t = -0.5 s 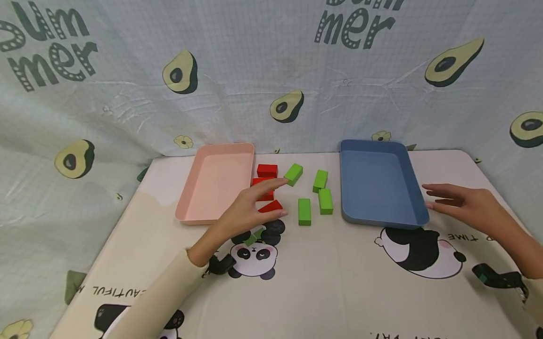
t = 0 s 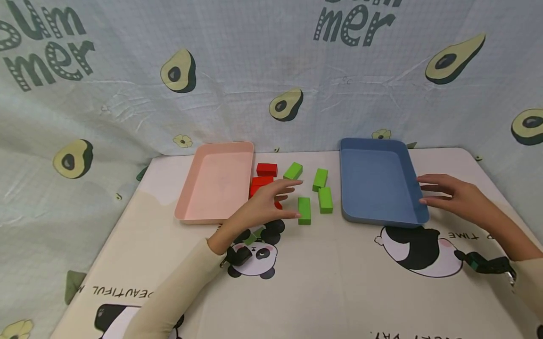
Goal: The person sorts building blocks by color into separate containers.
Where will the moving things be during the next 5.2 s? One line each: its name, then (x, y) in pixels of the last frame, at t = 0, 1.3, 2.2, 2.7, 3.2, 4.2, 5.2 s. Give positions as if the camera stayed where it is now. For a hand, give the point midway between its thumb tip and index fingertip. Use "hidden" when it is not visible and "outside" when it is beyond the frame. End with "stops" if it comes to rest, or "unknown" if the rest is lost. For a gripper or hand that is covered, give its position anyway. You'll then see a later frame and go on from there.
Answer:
green block: (304, 210) (305, 210) (314, 204) (327, 199) (333, 196) (343, 191) (354, 183)
left hand: (298, 199) (303, 210) (312, 205) (324, 201) (330, 197) (341, 192) (352, 184)

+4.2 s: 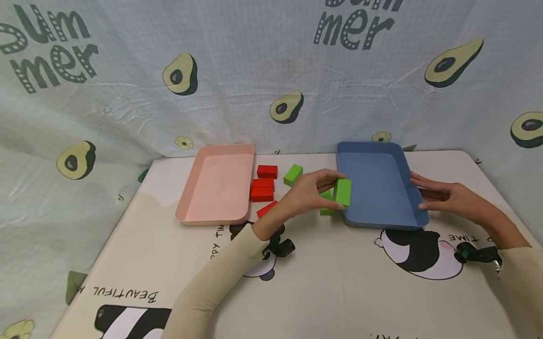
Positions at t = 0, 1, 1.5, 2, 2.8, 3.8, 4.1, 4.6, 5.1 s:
green block: (343, 192) (354, 185) (359, 183) (361, 182) (368, 181) (390, 181) (397, 182) stops
left hand: (340, 194) (352, 186) (356, 184) (358, 183) (367, 181) (388, 181) (394, 182) stops

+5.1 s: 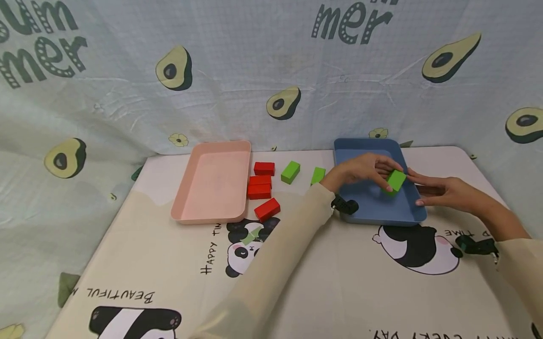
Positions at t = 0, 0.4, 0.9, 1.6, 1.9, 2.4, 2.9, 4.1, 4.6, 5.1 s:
green block: (395, 182) (399, 186) (398, 190) (389, 198) stops
left hand: (392, 181) (395, 186) (395, 190) (396, 192) (390, 188) (351, 176) (331, 180) (320, 199) (321, 203) (322, 209)

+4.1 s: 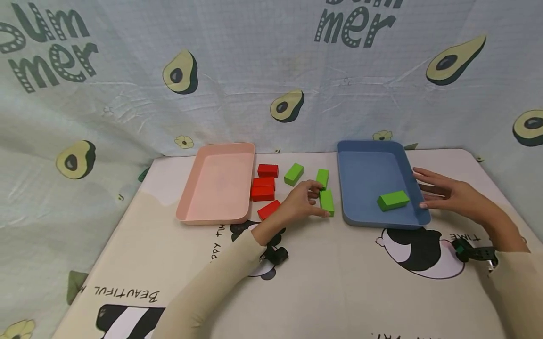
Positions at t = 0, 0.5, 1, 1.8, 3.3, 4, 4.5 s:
green block: (327, 202) (327, 211) (325, 210) (334, 197) (353, 193) (360, 189) (363, 186)
left hand: (323, 201) (324, 205) (325, 211) (332, 197) (350, 194) (358, 190) (360, 188)

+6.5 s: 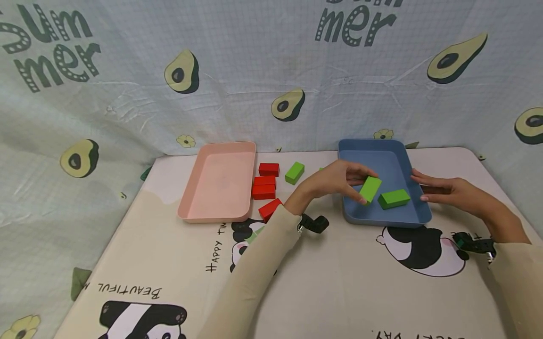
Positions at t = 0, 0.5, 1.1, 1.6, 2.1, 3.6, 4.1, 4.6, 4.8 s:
green block: (370, 189) (378, 184) (380, 184) (383, 183) (385, 184) (379, 183) stops
left hand: (368, 190) (376, 186) (379, 185) (381, 184) (383, 185) (378, 183) (378, 182) stops

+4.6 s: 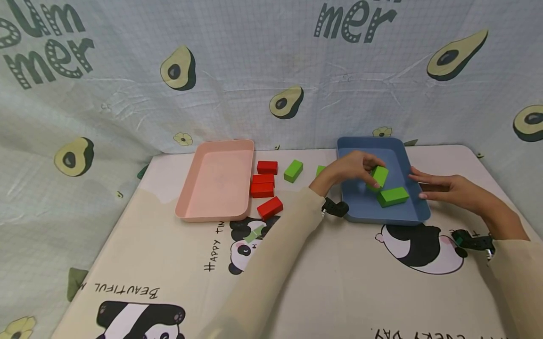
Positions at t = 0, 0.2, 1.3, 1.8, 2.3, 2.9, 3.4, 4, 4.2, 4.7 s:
green block: (320, 170) (320, 170) (320, 170) (320, 170) (320, 170) (320, 178) (322, 178) (327, 175) (331, 175) (334, 177)
left hand: (378, 176) (379, 176) (379, 173) (348, 168) (323, 172) (318, 172) (321, 178) (327, 177) (329, 176) (332, 177)

